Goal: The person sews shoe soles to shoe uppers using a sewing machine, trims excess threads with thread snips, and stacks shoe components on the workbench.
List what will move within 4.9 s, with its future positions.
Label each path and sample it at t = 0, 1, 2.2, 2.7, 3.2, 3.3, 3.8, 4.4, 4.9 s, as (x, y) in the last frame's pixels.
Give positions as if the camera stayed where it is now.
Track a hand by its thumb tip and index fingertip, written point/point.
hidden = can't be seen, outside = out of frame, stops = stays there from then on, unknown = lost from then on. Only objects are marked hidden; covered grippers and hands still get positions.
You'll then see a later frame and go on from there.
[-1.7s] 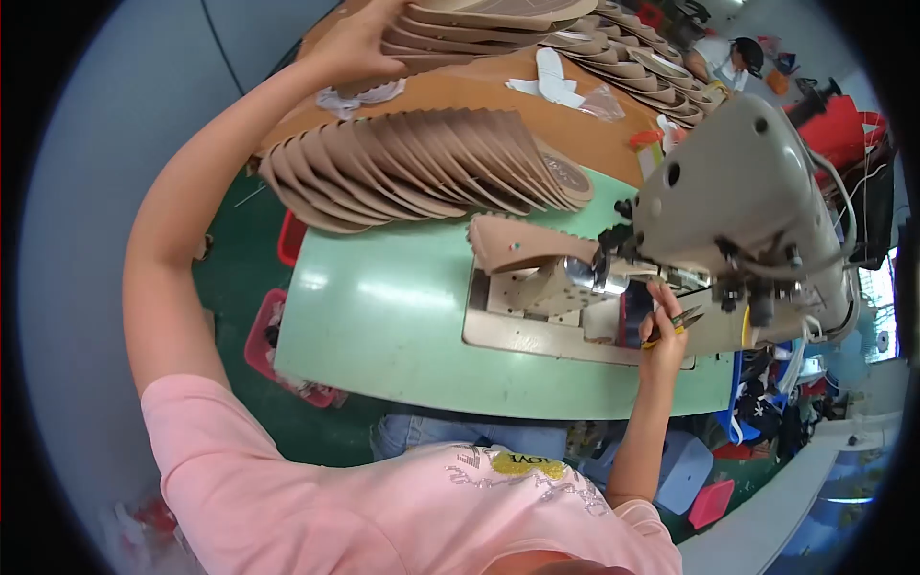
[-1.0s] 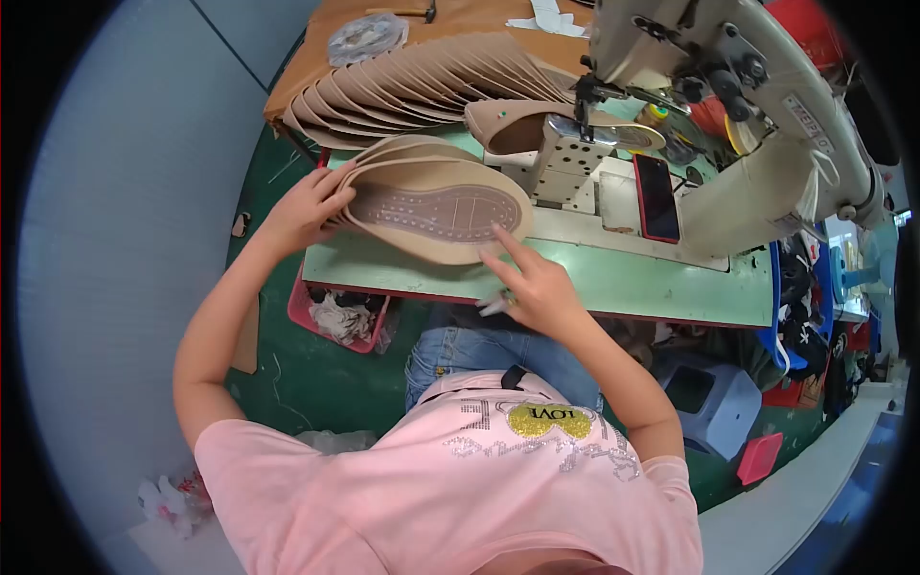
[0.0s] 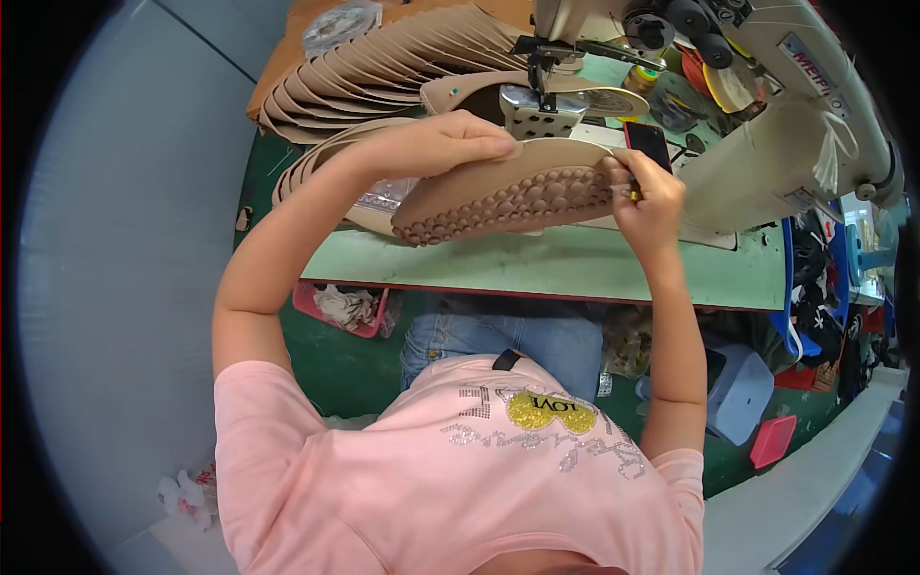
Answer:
yellow-handled thread snips: (631, 188) (665, 139) hidden (626, 119) hidden hidden hidden hidden hidden
beige studded shoe sole: (510, 194) (519, 158) (528, 147) (535, 138) (570, 146) (570, 146) (570, 146) (557, 150) (589, 139)
beige studded shoe sole: (496, 95) (496, 95) hidden hidden (476, 89) (475, 81) (456, 94) (452, 85) (452, 85)
left hand: (511, 139)/(496, 160) (523, 104)/(494, 111) (524, 102)/(490, 107) (501, 77)/(494, 66) (488, 62)/(498, 52) (488, 56)/(494, 44) (467, 63)/(462, 62) (509, 111)/(523, 126) (544, 122)/(561, 130)
right hand: (616, 173)/(612, 155) (629, 126)/(621, 119) (816, 234)/(816, 203) (615, 129)/(629, 100) (593, 94)/(581, 70) (590, 94)/(580, 72) (786, 218)/(793, 204) unknown

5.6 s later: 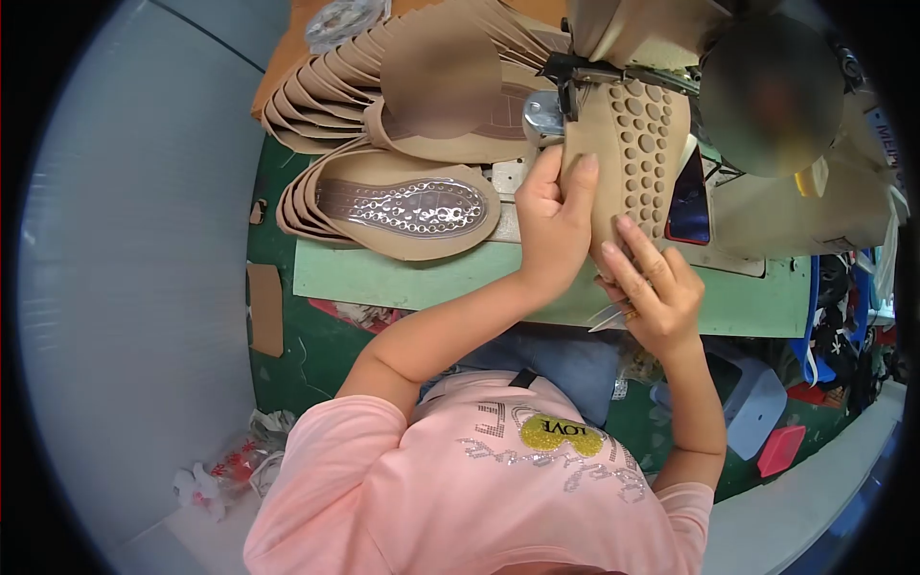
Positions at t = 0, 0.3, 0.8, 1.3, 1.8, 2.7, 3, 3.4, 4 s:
yellow-handled thread snips: (614, 315) (644, 335) (625, 338) (622, 334) (621, 333) (623, 328) (622, 326) (622, 328) (595, 333)
beige studded shoe sole: (625, 161) (648, 154) stops
beige studded shoe sole: (467, 118) (467, 118) (463, 16) (552, 16) (532, 31) (526, 53) (518, 53) (531, 55) hidden
left hand: (587, 157)/(599, 161) (493, 199)/(511, 175) (378, 34)/(382, 23) (532, 17)/(515, 10) (497, 52)/(476, 42) (482, 98)/(511, 70) (489, 120)/(515, 85) (485, 169)/(487, 140) (394, 298)/(373, 281)
right hand: (613, 268)/(606, 244) (639, 288)/(657, 263) (626, 305)/(629, 297) (629, 302)/(632, 299) (630, 303)/(634, 299) (630, 304)/(634, 300) (630, 302)/(633, 301) (633, 307)/(634, 304) (591, 309)/(591, 305)

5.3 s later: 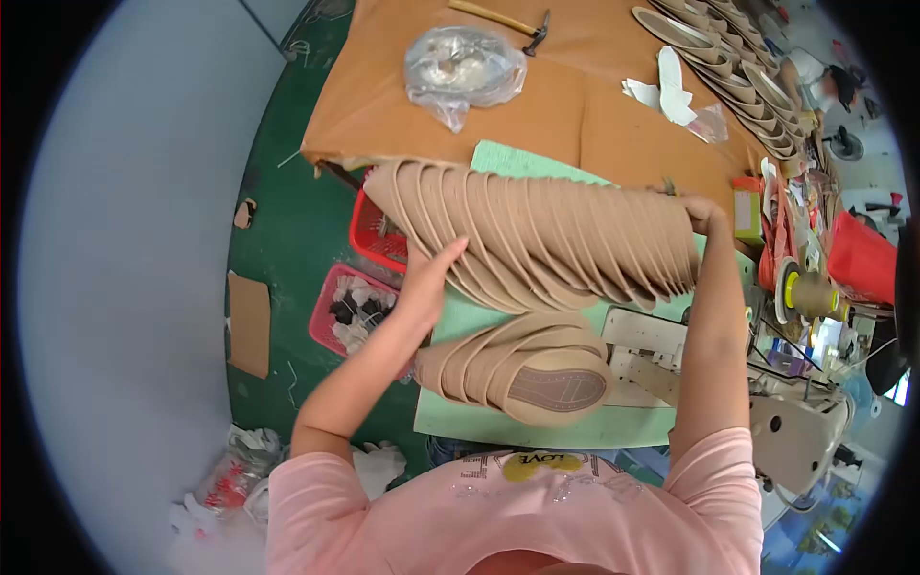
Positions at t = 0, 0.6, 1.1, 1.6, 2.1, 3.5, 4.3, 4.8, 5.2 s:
yellow-handled thread snips: (667, 188) (661, 195) (648, 206) (637, 215) (572, 201) hidden (598, 77) (596, 375) (607, 401)
beige studded shoe sole: (681, 247) (688, 241) (628, 234) (635, 247) (549, 248) outside outside stops
long stack of beige shoe soles: (535, 237) (545, 240) (499, 208) (501, 212) (435, 149) outside outside stops
left hand: (463, 241)/(439, 212) (490, 245)/(427, 215) (402, 193)/(398, 175) (427, 210)/(409, 195) (355, 132)/(375, 127) (369, 60)/(346, 47) (367, 44)/(357, 41) (427, 164)/(391, 172) outside/(544, 505)
right hand: (658, 198)/(649, 196) (658, 200)/(644, 204) (614, 209)/(610, 195) (622, 241)/(623, 237) (556, 214)/(576, 219) outside (555, 71)/(551, 79) (581, 363)/(583, 356) (591, 390)/(592, 383)

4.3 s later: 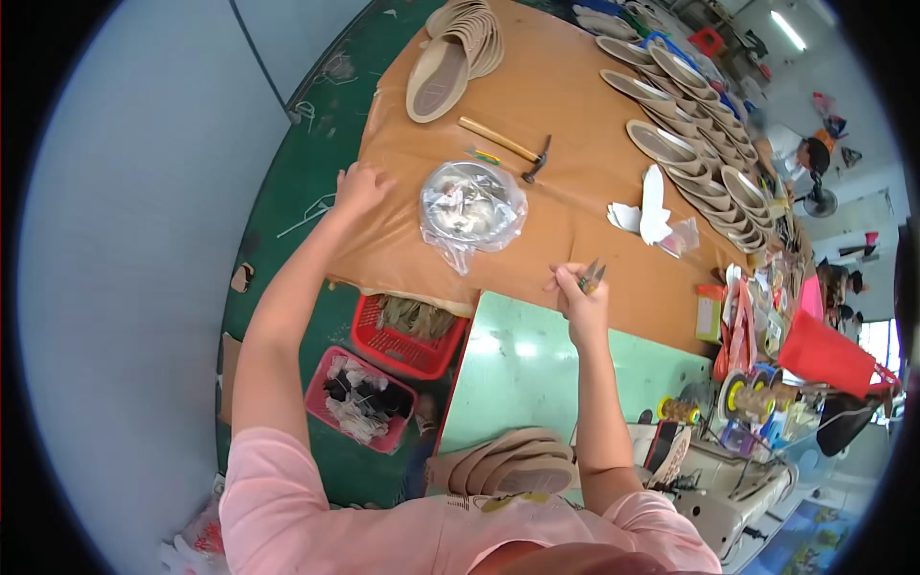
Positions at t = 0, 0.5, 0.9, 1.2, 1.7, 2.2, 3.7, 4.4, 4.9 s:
yellow-handled thread snips: (591, 277) (564, 477) (573, 490) (593, 539) outside outside outside outside (570, 530)
short stack of beige shoe soles: (506, 466) (502, 469) (500, 463) (515, 484) (520, 472) stops
left hand: (391, 185)/(380, 176) (459, 360)/(433, 366) outside/(541, 570) outside outside outside outside outside outside
right hand: (558, 272)/(553, 275) (554, 468)/(555, 464) (561, 482)/(562, 478) (585, 528)/(585, 531) outside outside outside (574, 533)/(579, 521) (559, 539)/(560, 535)

